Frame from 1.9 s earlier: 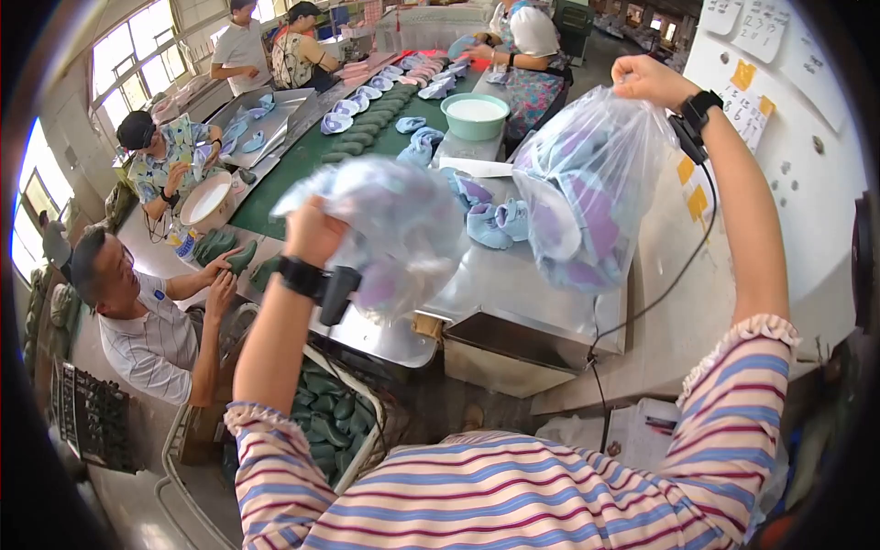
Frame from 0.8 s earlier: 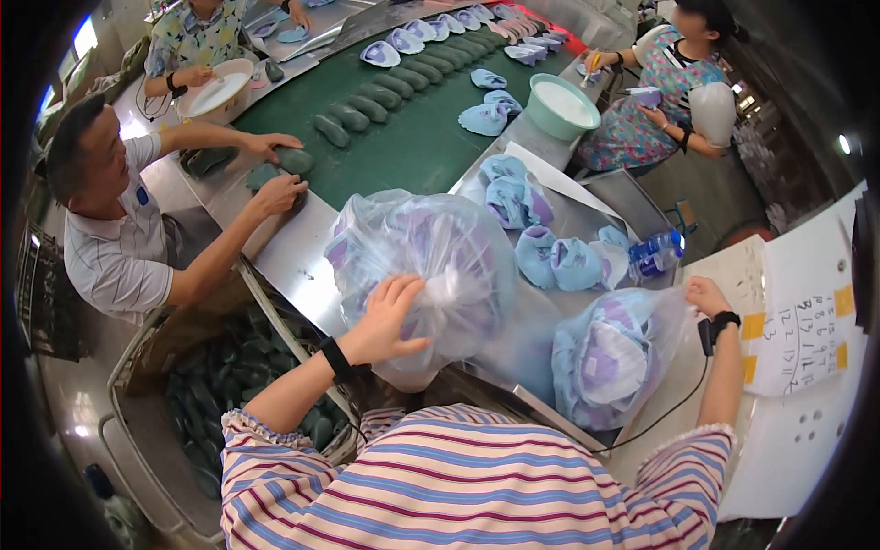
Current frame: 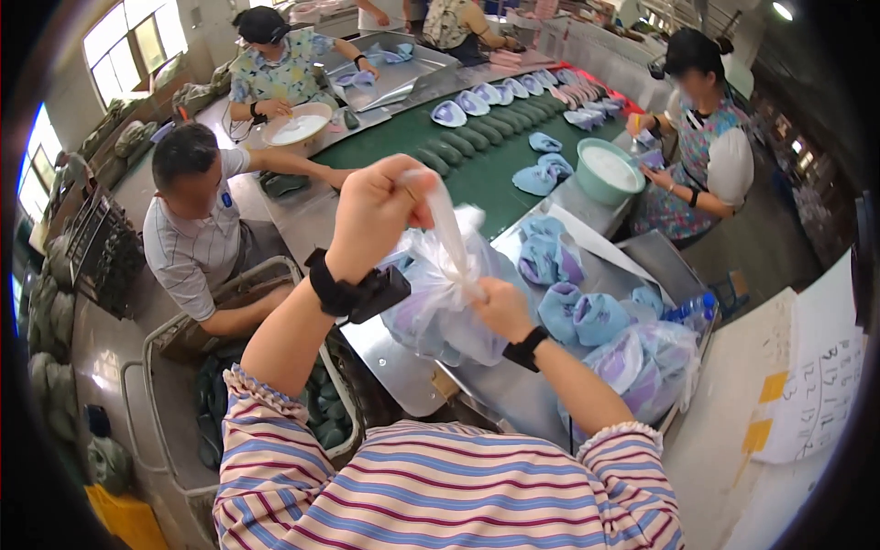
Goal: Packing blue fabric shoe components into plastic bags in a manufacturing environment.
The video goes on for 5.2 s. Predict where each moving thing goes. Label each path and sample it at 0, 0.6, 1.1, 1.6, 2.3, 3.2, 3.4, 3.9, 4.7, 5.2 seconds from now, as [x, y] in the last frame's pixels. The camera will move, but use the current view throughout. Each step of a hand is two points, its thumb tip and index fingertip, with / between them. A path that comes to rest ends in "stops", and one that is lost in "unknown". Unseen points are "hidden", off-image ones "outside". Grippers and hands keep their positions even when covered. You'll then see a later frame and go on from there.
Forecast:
large clear plastic bag of shoe uppers: [447, 296] [483, 289] [466, 306] [492, 315] [484, 310] [487, 290] [487, 290] [478, 304] [492, 309] [455, 273]
blue fabric shoe upper: hidden hidden hidden hidden hidden [411, 326] [472, 270] [398, 273] [343, 147] [343, 147]
left hand: [431, 186]/[432, 187] [460, 277]/[455, 264] [444, 328]/[427, 307] [439, 343]/[432, 342] [415, 292]/[423, 268] [404, 269]/[414, 273] [424, 272]/[446, 275] [375, 254]/[380, 255] [430, 304]/[435, 279] [380, 221]/[381, 246]
right hand: [467, 296]/[480, 292] [601, 269]/[603, 264] [522, 295]/[520, 260] [504, 271]/[502, 264] [492, 349]/[482, 308] [439, 327]/[438, 282] [496, 272]/[507, 263] [457, 362]/[447, 339] [454, 371]/[446, 356] [549, 311]/[551, 317]

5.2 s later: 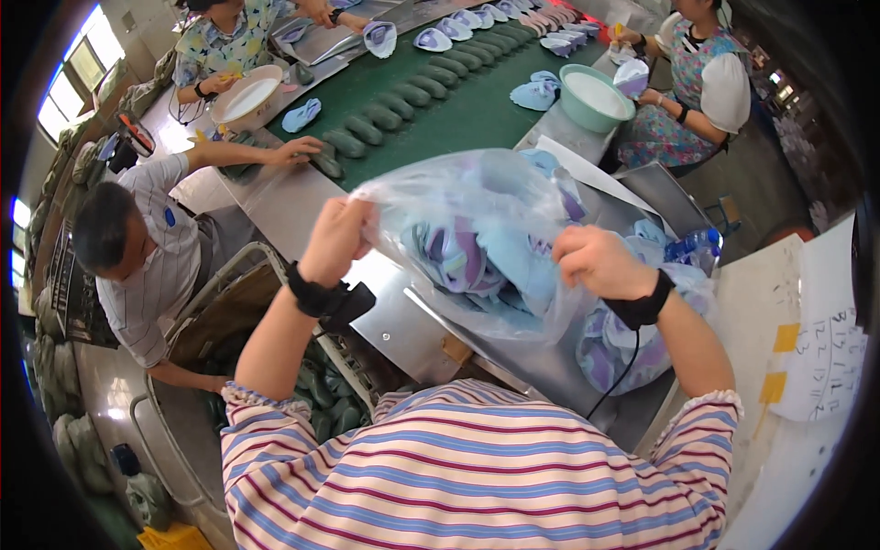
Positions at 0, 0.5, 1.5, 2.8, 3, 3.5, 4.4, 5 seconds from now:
large clear plastic bag of shoe uppers: [470, 247] [470, 261] [467, 260] [463, 277] [458, 280] [455, 279] [479, 269] [476, 281]
stack of blue shoe uppers: hidden hidden hidden hidden hidden [407, 279] [445, 286] [461, 300]
left hand: [365, 193]/[372, 223] [344, 218]/[344, 223] [429, 257]/[428, 257] [471, 316]/[484, 295] [424, 307]/[406, 293] [368, 319]/[370, 293] [406, 315]/[405, 263] [442, 324]/[446, 282]
right hand: [576, 274]/[579, 281] [608, 261]/[598, 257] [521, 357]/[520, 348] [484, 391]/[469, 387] [499, 381]/[486, 353] [541, 345]/[537, 321] [471, 275]/[494, 267] [441, 285]/[446, 247]

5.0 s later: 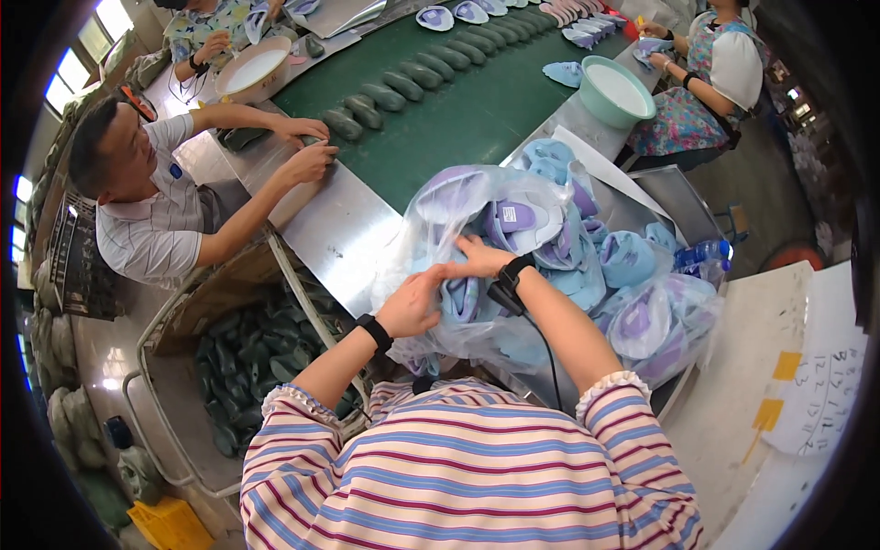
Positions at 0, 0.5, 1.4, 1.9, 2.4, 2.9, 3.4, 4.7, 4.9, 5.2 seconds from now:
stack of blue shoe uppers: [463, 291] [451, 298] [537, 262] [475, 176] [416, 161] [480, 195] [339, 77] stops
blue fabric shoe upper: hidden hidden [608, 186] [562, 208] [601, 168] hidden hidden hidden hidden hidden
stack of blue shoe uppers: hidden hidden hidden hidden hidden hidden [469, 273] [468, 206] [501, 220] [608, 197]
left hand: [442, 317]/[450, 273] [416, 295]/[416, 275] [505, 234]/[508, 213] [453, 171]/[451, 148] [388, 169]/[396, 176] [460, 196]/[459, 191] [359, 113]/[347, 104] [437, 240]/[451, 216] [466, 251]/[479, 231] [504, 278]/[503, 246]
right hand: [443, 275]/[451, 234] [472, 317]/[463, 273] [609, 241]/[600, 216] [572, 274]/[594, 219] [576, 237]/[588, 219] [498, 271]/[503, 251] [509, 304]/[502, 277] [523, 325]/[533, 281] [540, 282]/[556, 249] [619, 215]/[619, 210]

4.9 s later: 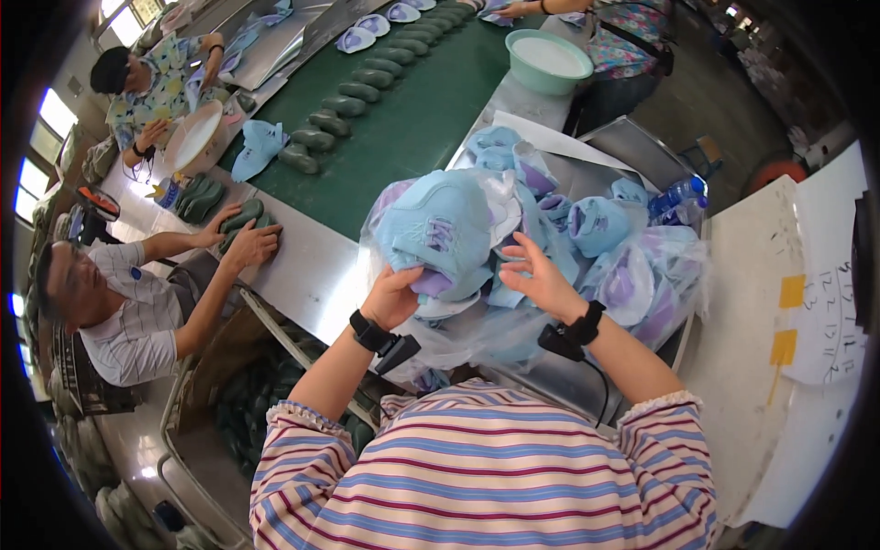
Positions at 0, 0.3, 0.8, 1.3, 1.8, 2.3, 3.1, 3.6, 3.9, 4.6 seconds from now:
stack of blue shoe uppers: [435, 234] [543, 175] [585, 204] [585, 204] [585, 204] [585, 204] hidden hidden hidden hidden
blue fabric shoe upper: hidden hidden [481, 213] [440, 212] [420, 167] [493, 159] stops
blue fabric shoe upper: hidden hidden hidden [519, 232] [503, 272] [534, 274] [575, 208] hidden hidden hidden
blue fabric shoe upper: hidden hidden hidden hidden hidden [479, 222] [450, 146] [589, 174] [590, 157] [590, 157]
left hand: [418, 269]/[429, 245] [466, 284]/[461, 251] [473, 241]/[471, 230] [408, 230]/[420, 223] [406, 182]/[402, 163] [490, 259]/[500, 254] [438, 224]/[456, 196] [320, 149]/[320, 143] [434, 239]/[439, 212] [447, 323]/[463, 294]
right hand: [501, 279]/[512, 239] [568, 187]/[569, 181] [495, 271]/[492, 248] [534, 254]/[532, 230] [531, 268]/[523, 247] [564, 284]/[564, 261] [601, 203]/[619, 182] [581, 201]/[600, 207] [482, 282]/[486, 255] [512, 289]/[524, 272]

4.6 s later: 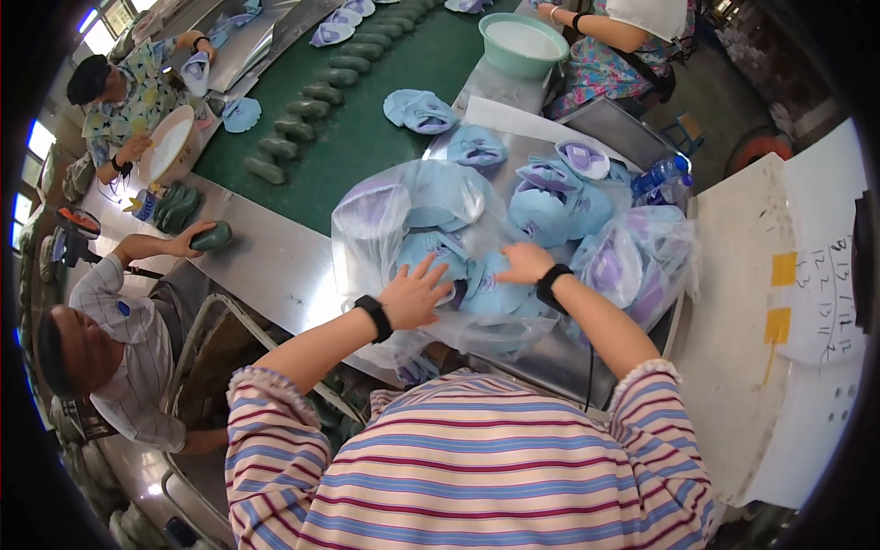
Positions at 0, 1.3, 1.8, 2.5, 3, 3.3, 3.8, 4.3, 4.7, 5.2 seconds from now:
large clear plastic bag of shoe uppers: [440, 261] [440, 261] [440, 261] [440, 261] [440, 261] [440, 261] [426, 270] [427, 264] [424, 273] [424, 273]
blue fabric shoe upper: [432, 264] [400, 199] [326, 200] [206, 148] stops
blue fabric shoe upper: [498, 286] [507, 281] [575, 172] [557, 202] [557, 202] [557, 202] [557, 202] [557, 202] [557, 202] hidden
blue fabric shoe upper: hidden hidden [425, 261] [425, 261] [425, 261] [433, 267] [470, 272] [507, 316] [496, 330] [534, 216]
blue fabric shoe upper: hidden hidden hidden hidden hidden hidden hidden hidden [435, 233] [398, 205]
left hand: [435, 316]/[449, 286] [380, 228]/[402, 209] [309, 222]/[342, 219] [383, 196]/[391, 193] [426, 320]/[434, 263] [394, 312]/[408, 296] [404, 299]/[414, 287] [397, 258]/[402, 245] [385, 240]/[403, 228] [350, 210]/[368, 191]
right hand: [497, 277]/[509, 259] [552, 289]/[560, 263] [622, 167]/[634, 127] [489, 315]/[473, 295] [466, 277]/[464, 247] [469, 271]/[448, 250] [512, 268]/[513, 247] [550, 310]/[540, 295] [526, 338]/[511, 327] [561, 255]/[573, 228]

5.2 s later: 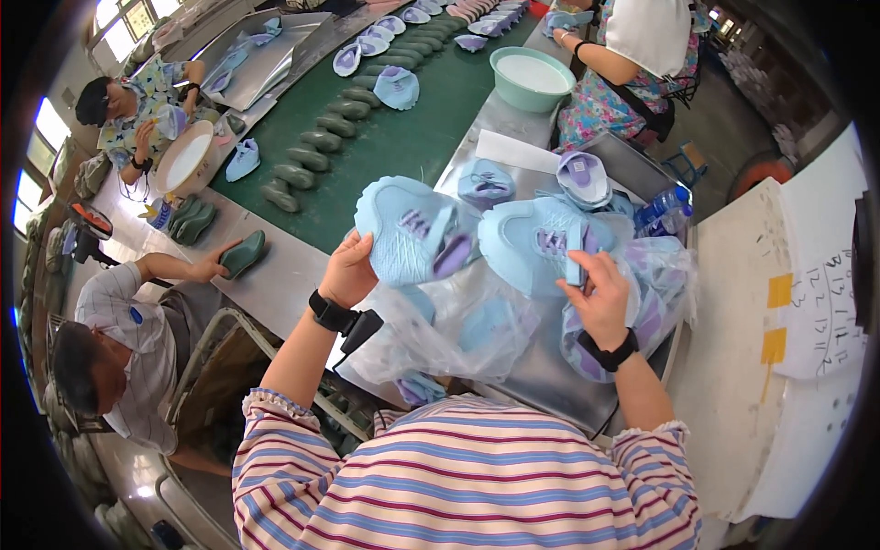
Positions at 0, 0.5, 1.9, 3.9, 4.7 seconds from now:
blue fabric shoe upper: [539, 245] [532, 228] [569, 214] hidden hidden
blue fabric shoe upper: [415, 231] [438, 222] [239, 137] hidden hidden
blue fabric shoe upper: hidden hidden hidden [432, 284] [394, 212]
blue fabric shoe upper: hidden hidden hidden [511, 298] [469, 207]
left hand: [369, 234]/[386, 217] [407, 221]/[418, 213] unknown
right hand: [564, 283]/[576, 257] [539, 257]/[553, 237] [484, 338]/[475, 317] [559, 301]/[539, 284] [504, 185]/[489, 179]

